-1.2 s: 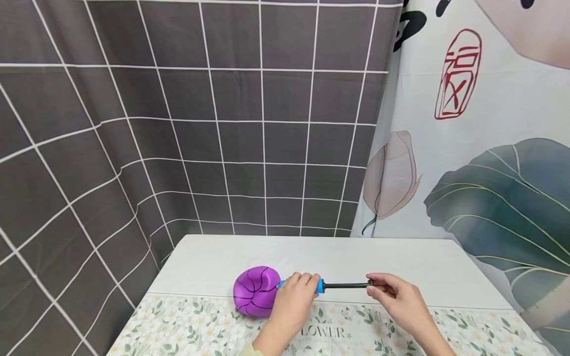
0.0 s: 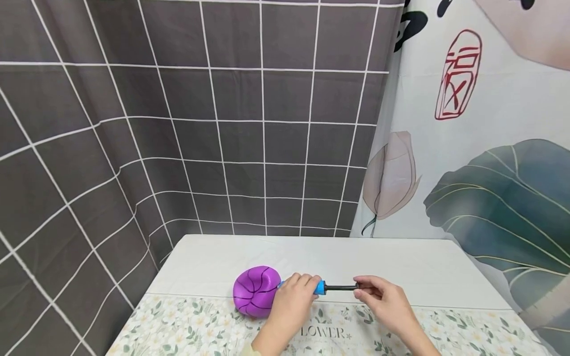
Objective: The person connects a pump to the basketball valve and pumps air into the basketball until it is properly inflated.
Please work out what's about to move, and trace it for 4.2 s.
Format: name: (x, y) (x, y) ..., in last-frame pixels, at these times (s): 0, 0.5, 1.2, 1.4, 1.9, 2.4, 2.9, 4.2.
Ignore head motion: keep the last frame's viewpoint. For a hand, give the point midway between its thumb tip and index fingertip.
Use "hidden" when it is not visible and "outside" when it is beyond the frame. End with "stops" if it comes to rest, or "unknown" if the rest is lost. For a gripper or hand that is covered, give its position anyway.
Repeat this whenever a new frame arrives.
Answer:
right hand: (359, 288) (376, 286) (341, 291) (338, 292) (348, 289) (378, 284) (363, 286) (357, 287)

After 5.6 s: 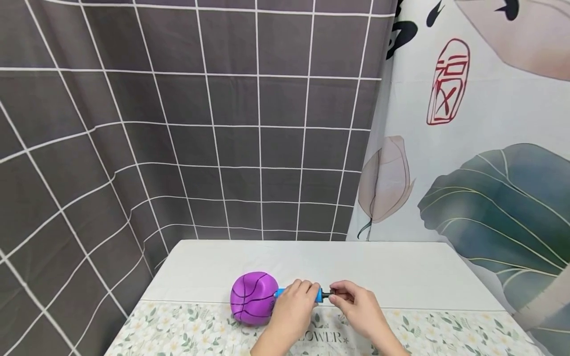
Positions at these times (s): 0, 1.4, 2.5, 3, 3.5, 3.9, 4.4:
right hand: (333, 294) (332, 294) (361, 286) (331, 292) (341, 293) (363, 287) (361, 286)

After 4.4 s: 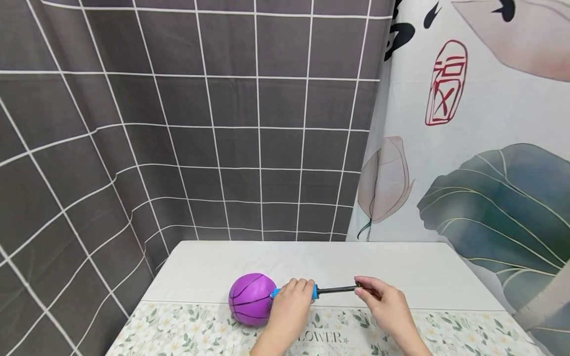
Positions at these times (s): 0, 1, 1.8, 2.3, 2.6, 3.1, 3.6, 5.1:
right hand: (360, 285) (348, 291) (350, 289) (331, 295) (345, 292) (366, 285) (337, 293) (336, 291)

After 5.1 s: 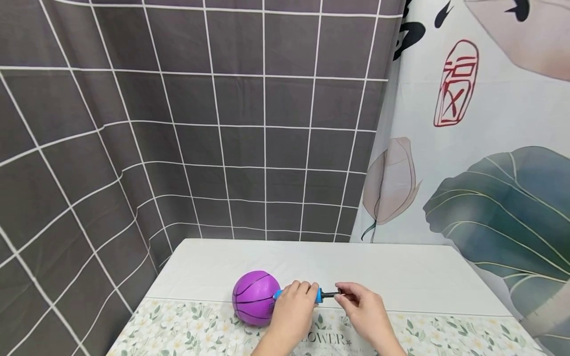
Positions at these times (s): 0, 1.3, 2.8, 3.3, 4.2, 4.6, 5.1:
right hand: (340, 293) (355, 289) (356, 287) (331, 297) (362, 289) (335, 291) (346, 293)

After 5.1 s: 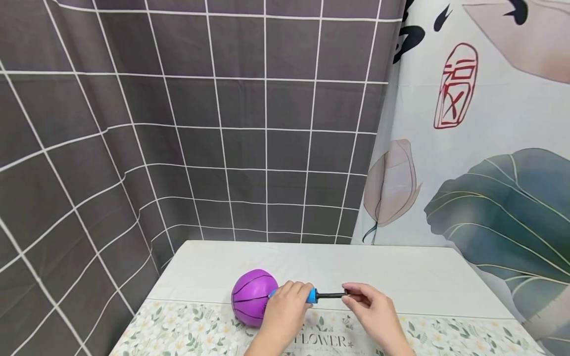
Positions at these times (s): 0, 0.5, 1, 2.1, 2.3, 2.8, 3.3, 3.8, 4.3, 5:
right hand: (347, 294) (367, 289) (336, 296) (363, 291) (352, 293) (332, 300) (362, 292) (351, 295) (336, 300) (361, 295)

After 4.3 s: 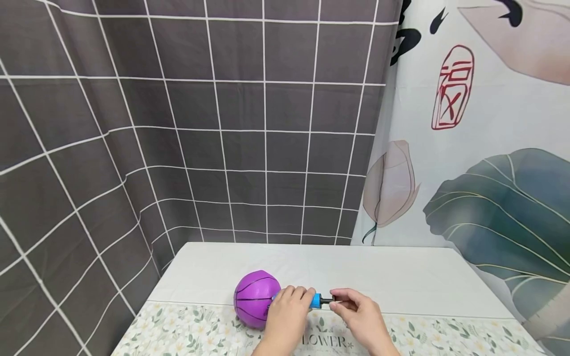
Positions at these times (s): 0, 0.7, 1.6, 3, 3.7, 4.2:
right hand: (335, 300) (361, 295) (347, 299) (338, 301) (362, 292) (337, 301)

